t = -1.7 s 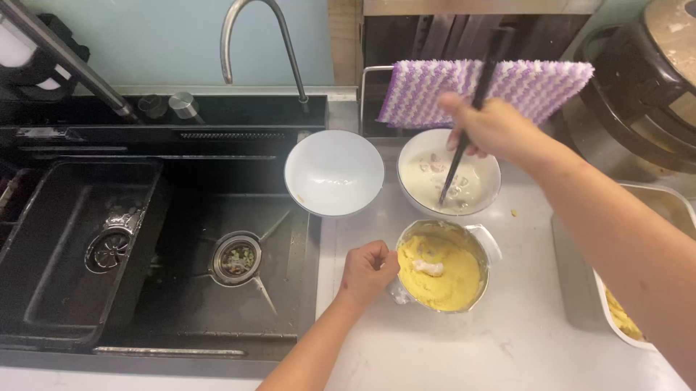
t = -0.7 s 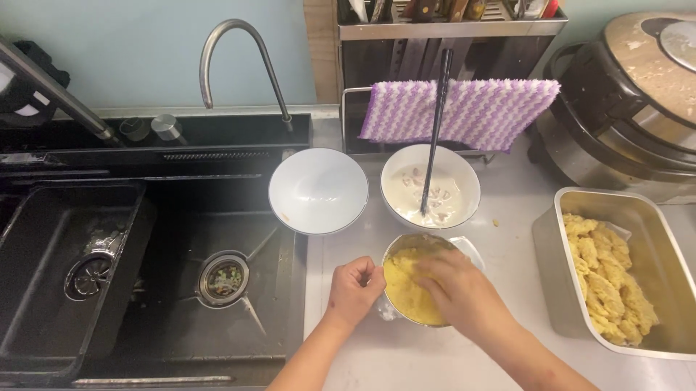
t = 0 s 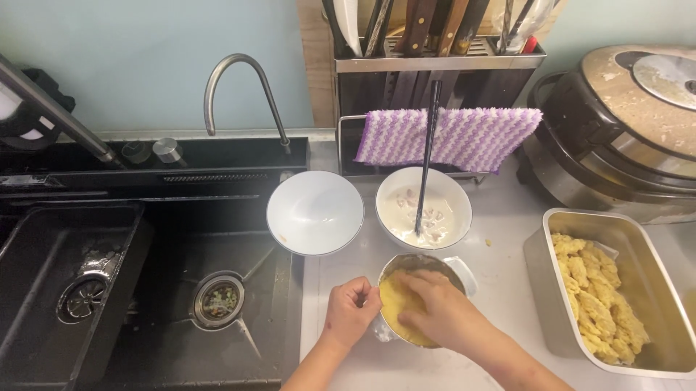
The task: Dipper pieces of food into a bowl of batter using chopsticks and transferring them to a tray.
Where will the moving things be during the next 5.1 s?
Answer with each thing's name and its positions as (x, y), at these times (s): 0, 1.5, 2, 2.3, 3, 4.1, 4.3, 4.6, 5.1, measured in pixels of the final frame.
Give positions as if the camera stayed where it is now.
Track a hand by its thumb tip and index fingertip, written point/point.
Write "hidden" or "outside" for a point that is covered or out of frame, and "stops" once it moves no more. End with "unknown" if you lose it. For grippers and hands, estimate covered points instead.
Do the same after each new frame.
pair of black chopsticks: (427, 157) (427, 157) (427, 157) (427, 157) (427, 157) (455, 176) (479, 162) (472, 181) (490, 194)
left hand: (379, 291)/(366, 307) (379, 291)/(365, 307) (379, 292)/(364, 308) (379, 289)/(367, 306) (365, 291)/(359, 304) (377, 292)/(365, 308) stops
right hand: (405, 319)/(396, 274) (402, 307)/(396, 284) (404, 307)/(396, 283) (406, 298)/(398, 276) (524, 242)/(505, 224) (431, 161)/(440, 183) (462, 143)/(458, 159) (448, 172)/(443, 177) (492, 163)/(469, 194)

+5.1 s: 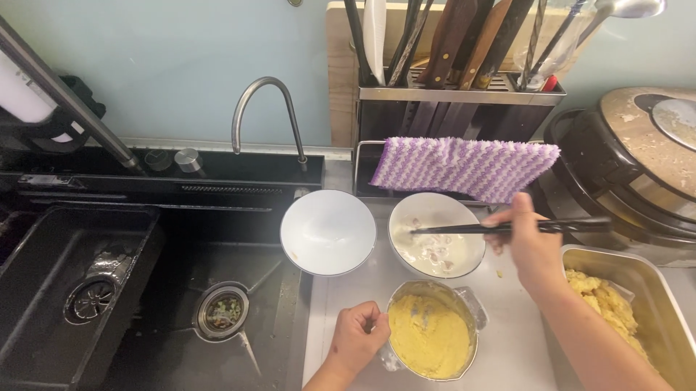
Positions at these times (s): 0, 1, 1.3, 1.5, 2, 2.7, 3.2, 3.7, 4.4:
pair of black chopsticks: (509, 227) (574, 237) (591, 241) (593, 241) (607, 245) (523, 300) (442, 184) (449, 185) (449, 185)
battered piece of meat: (403, 234) (449, 218) (461, 210) (472, 220) (474, 216) (416, 326) (416, 326) (416, 326) hidden
right hand: (514, 197)/(488, 225) (599, 208)/(558, 229) (611, 212)/(569, 231) (603, 212)/(569, 232) (612, 214)/(575, 237) (492, 293)/(490, 307) (435, 157)/(439, 196) (419, 351)/(409, 354) (418, 344)/(407, 304)

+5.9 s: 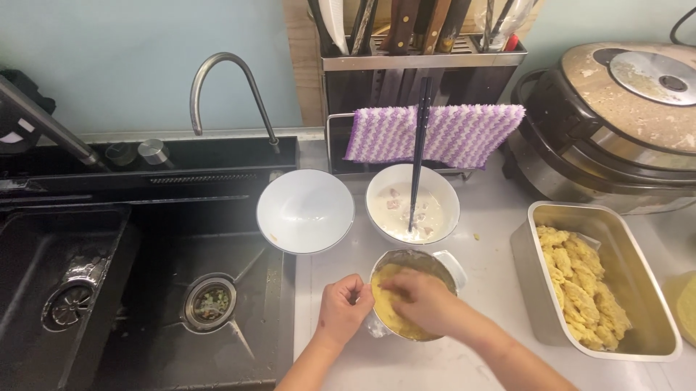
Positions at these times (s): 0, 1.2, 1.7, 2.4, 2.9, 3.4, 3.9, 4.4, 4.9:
pair of black chopsticks: (419, 154) (419, 154) (419, 154) (419, 154) (419, 154) (414, 164) (448, 206) (488, 192) (498, 205)
battered piece of meat: hidden hidden (401, 291) (570, 228) hidden hidden hidden hidden hidden
battered piece of meat: hidden hidden hidden hidden hidden hidden hidden (387, 198) (394, 215)
right hand: (398, 305)/(385, 282) (397, 302)/(388, 278) (401, 292)/(391, 278) (576, 231)/(561, 213) (588, 244)/(578, 226) (403, 148)/(410, 159) (420, 220)/(416, 209) (516, 164)/(488, 186) (507, 178)/(484, 201)

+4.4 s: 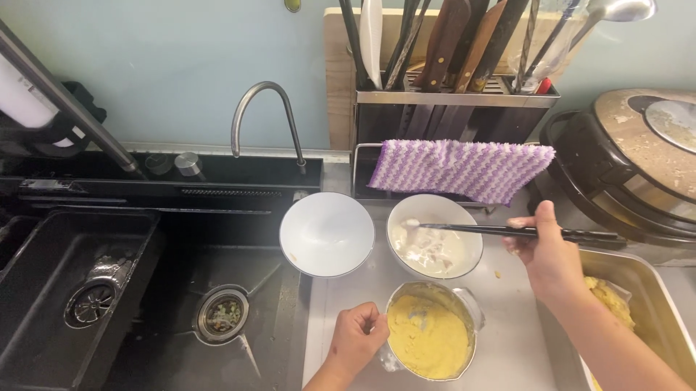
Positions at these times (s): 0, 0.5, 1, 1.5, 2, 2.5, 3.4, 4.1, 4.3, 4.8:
pair of black chopsticks: (515, 231) (526, 247) (599, 237) (616, 236) (526, 320) (467, 203) (445, 185) stops
battered piece of meat: (410, 227) (416, 246) (467, 216) (473, 209) (421, 331) (414, 330) (414, 330) hidden hidden hidden
right hand: (548, 207)/(517, 226) (539, 221)/(511, 242) (626, 209)/(586, 230) (658, 210)/(611, 228) (509, 305)/(498, 317) (462, 159)/(460, 202) (415, 364)/(428, 377) (415, 347)/(404, 313) (414, 349)/(403, 303) (414, 347)/(400, 320)

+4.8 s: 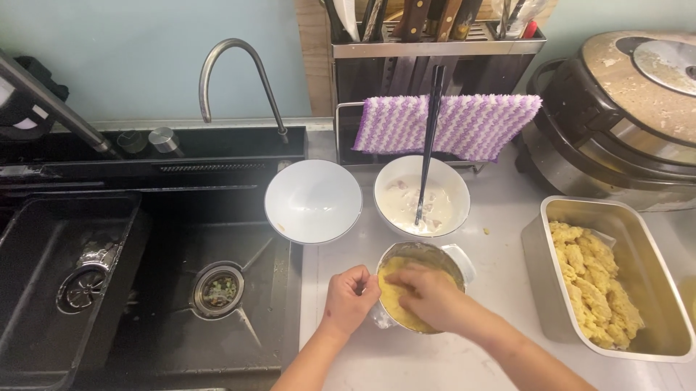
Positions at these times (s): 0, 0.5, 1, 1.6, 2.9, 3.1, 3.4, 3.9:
pair of black chopsticks: (428, 144) (428, 144) (428, 144) (428, 144) (428, 144) (428, 144) (428, 144) (482, 155)
left hand: (378, 279)/(363, 295) (377, 279)/(363, 294) (378, 278)/(362, 295) (377, 279)/(364, 295) (357, 282)/(355, 294) (355, 280)/(354, 292) (374, 278)/(370, 292) (378, 278)/(367, 293)
right hand: (404, 302)/(389, 278) (405, 299)/(389, 266) (403, 302)/(389, 280) (407, 299)/(392, 277) (638, 302)/(603, 288) (651, 295)/(607, 279) (506, 153)/(493, 158) (469, 125)/(469, 153)

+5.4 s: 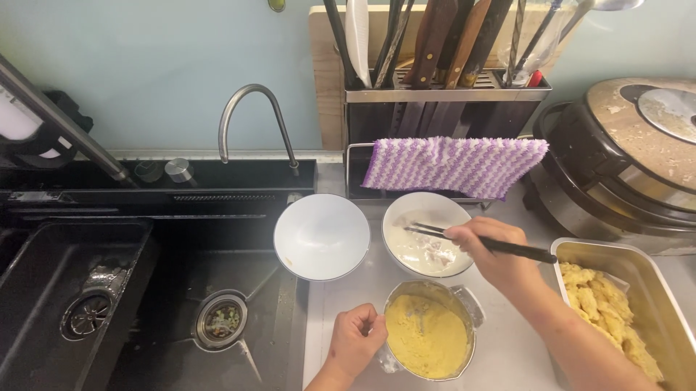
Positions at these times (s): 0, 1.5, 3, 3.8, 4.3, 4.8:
pair of black chopsticks: (482, 241) (476, 218) (608, 235) (596, 287) (489, 231) (436, 186)
battered piece of meat: hidden hidden (467, 217) (444, 312) (411, 325) (411, 325)
right hand: (451, 239)/(450, 235) (444, 208)/(442, 224) (624, 201)/(575, 228) (575, 258)/(553, 293) (504, 179)/(488, 223) (440, 229)/(451, 209)

